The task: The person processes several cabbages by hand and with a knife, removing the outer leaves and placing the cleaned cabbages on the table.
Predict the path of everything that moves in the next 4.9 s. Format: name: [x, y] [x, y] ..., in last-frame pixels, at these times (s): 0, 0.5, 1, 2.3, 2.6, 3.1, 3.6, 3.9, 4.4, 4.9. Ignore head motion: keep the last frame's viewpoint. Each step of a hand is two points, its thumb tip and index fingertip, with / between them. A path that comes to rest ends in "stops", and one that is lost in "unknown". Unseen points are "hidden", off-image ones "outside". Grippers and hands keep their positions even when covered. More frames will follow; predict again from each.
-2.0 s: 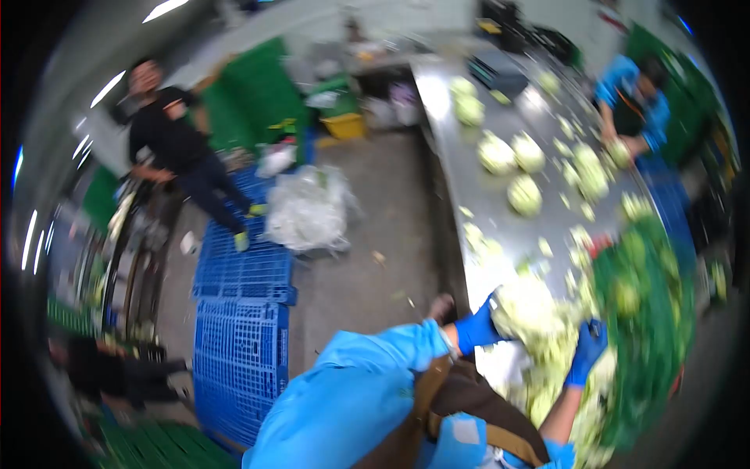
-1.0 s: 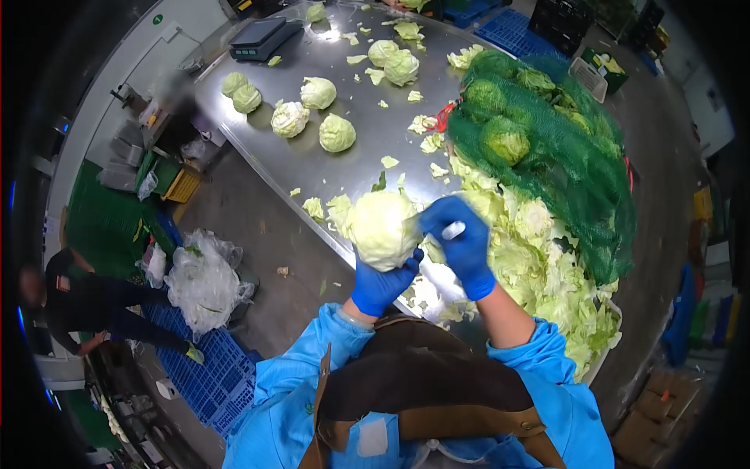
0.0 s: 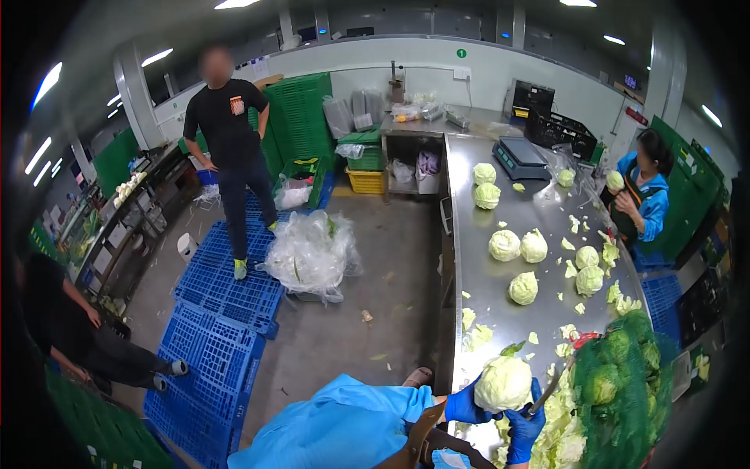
pale cabbage: [505, 383] [520, 362] [514, 372] [526, 285] [532, 277] [526, 277] stops
large leafy cabbage: [601, 386] [601, 386] [601, 386] [601, 386] [601, 386] [601, 386] [606, 386] [553, 393] [525, 381] [523, 379]
curved knife: [546, 395] [607, 396] [560, 403] [519, 373] [514, 423] [610, 400] [620, 404] [588, 416] hidden hidden
green mesh sack of cabbages: [623, 396] [623, 396] [623, 396] [623, 396] [623, 396] [609, 410] [598, 423] stops
left hand: [491, 374]/[508, 389] [504, 355]/[529, 361] [497, 358]/[518, 367] [546, 271]/[540, 270] [564, 299]/[562, 283] [586, 368]/[585, 365] [612, 372]/[609, 370] [553, 377]/[547, 377] [513, 396]/[532, 360] [512, 396]/[531, 360]
right hand: [512, 410]/[534, 388] [617, 385]/[618, 376] [548, 404]/[546, 390] [513, 382]/[517, 376] [517, 434]/[524, 417] [596, 409]/[604, 402] [602, 409]/[617, 401] [578, 421]/[591, 406] [510, 423]/[519, 416] [513, 409]/[515, 408]

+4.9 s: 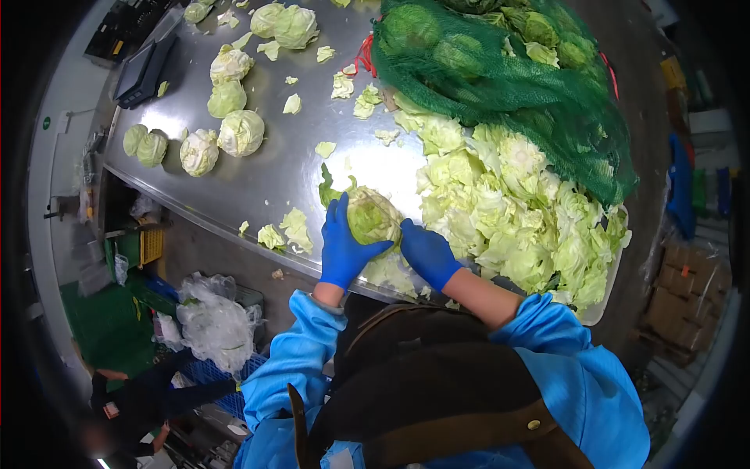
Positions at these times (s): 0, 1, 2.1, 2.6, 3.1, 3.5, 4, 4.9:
large leafy cabbage: [368, 218] [360, 225] [360, 217] [354, 233] [354, 242] [379, 244] [369, 243] [377, 243]
curved knife: hidden hidden hidden hidden [434, 160] [394, 196] [391, 194] [385, 189]
left hand: [386, 242]/[343, 197] [394, 240]/[342, 195] [376, 216]/[345, 175] [377, 246]/[343, 190] [353, 235]/[330, 213] [372, 243]/[339, 225] [371, 249]/[334, 230] [376, 246]/[339, 226]
right hand: [409, 238]/[409, 231] [412, 211]/[423, 212] [405, 224]/[410, 212] [417, 221]/[417, 206] [436, 180]/[438, 180] [396, 231]/[402, 205] [395, 235]/[386, 216] [404, 212]/[397, 202]

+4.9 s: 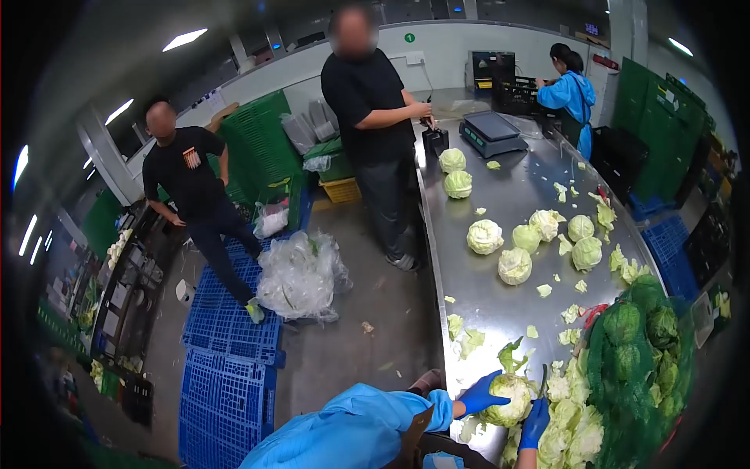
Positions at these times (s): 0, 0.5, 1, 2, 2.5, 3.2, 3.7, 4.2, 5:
large leafy cabbage: [507, 400] [504, 399] [500, 402] [497, 409] [492, 399] [494, 402] [499, 400] [507, 402] [498, 399]
curved knife: [543, 383] [529, 371] [541, 391] [550, 387] [543, 389] [532, 393] [532, 402] [539, 387] [528, 398]
left hand: [508, 400]/[502, 371] [509, 402]/[508, 369] [498, 408]/[498, 375] [512, 397]/[505, 381] [494, 388]/[487, 374] [492, 403]/[507, 375] [497, 404]/[501, 373] [505, 408]/[502, 379] [486, 408]/[497, 367]
right hand: [536, 402]/[536, 395] [532, 386]/[538, 381] [538, 397]/[548, 391] [529, 398]/[532, 400] [532, 411]/[540, 411] [517, 407]/[526, 405] [527, 415]/[531, 408] [530, 401]/[535, 397] [508, 411]/[523, 404]

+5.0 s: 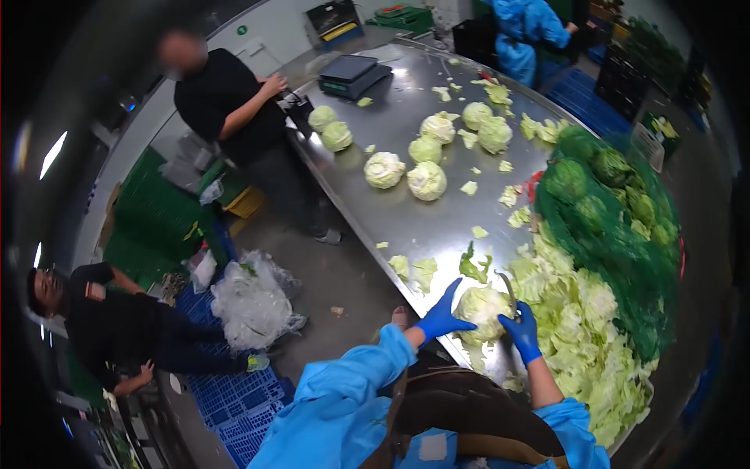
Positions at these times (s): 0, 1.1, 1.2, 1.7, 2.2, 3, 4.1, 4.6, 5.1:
large leafy cabbage: [482, 313] [495, 315] [496, 321] [466, 327] [478, 319] [482, 315] [500, 306] [500, 308] [498, 320]
curved knife: [511, 295] [521, 291] [526, 292] [517, 292] [508, 306] [507, 290] [515, 289] [518, 294] [539, 282]
left hand: [475, 327]/[461, 284] [507, 338]/[489, 297] [504, 344]/[488, 299] [474, 312]/[458, 294] [479, 297]/[457, 302] [480, 334]/[473, 295] [510, 324]/[489, 285] [508, 331]/[488, 289] [498, 342]/[485, 297]
right hand: [499, 319]/[511, 304] [525, 309]/[527, 302] [524, 308]/[532, 301] [506, 308]/[513, 305] [502, 307]/[513, 303] [493, 322]/[509, 300] [525, 308]/[526, 296] [529, 314]/[529, 300] [529, 297]/[531, 301]

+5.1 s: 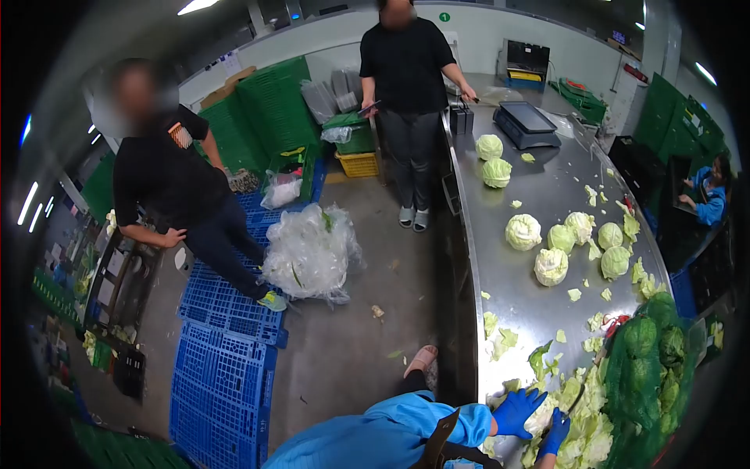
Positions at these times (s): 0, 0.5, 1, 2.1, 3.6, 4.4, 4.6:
large leafy cabbage: [534, 414] [528, 412] [523, 401] [528, 402] [522, 409] [530, 408] [530, 408]
curved knife: [574, 402] [583, 399] [557, 391] [571, 394] [565, 385] hidden hidden
left hand: [527, 431]/[544, 391] [515, 429]/[548, 390] [521, 416]/[528, 376] [528, 419]/[534, 380] [547, 347]/[554, 314] [524, 426]/[546, 400] [525, 422]/[545, 398]
right hand: [560, 409]/[558, 413] [562, 411]/[572, 410] [544, 408]/[549, 409] [559, 404]/[564, 403] [546, 397]/[552, 398] [540, 407]/[552, 408] [538, 406]/[550, 408]

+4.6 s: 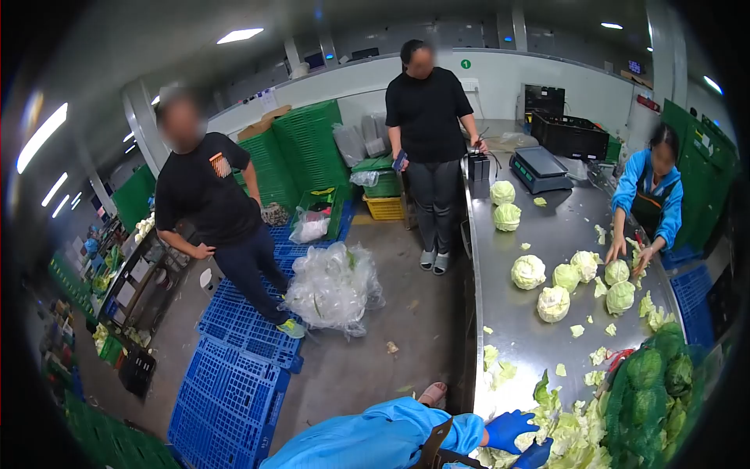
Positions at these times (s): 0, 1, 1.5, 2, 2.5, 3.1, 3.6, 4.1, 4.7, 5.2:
large leafy cabbage: [524, 436] [533, 404] [526, 416] [524, 431] [529, 425] [533, 420] [518, 426] [526, 425] [524, 430] [530, 430]
curved knife: hidden [572, 450] [553, 461] [553, 424] [547, 429] [554, 416] [567, 434] [566, 421] [564, 405] [568, 409]
left hand: [517, 449]/[538, 426] [539, 384]/[550, 388] [537, 429]/[544, 418] [519, 441]/[545, 414] [532, 443]/[548, 402] [534, 441]/[543, 401] [505, 439]/[535, 406] [517, 440]/[541, 401] stops
right hand: [534, 436]/[547, 438] [544, 458]/[554, 452] [536, 457]/[557, 448] [533, 441]/[550, 429] [538, 453]/[554, 436] [547, 443]/[563, 426] [557, 445]/[568, 445] [556, 435]/[567, 423] [550, 418]/[553, 421] [551, 423]/[552, 422]

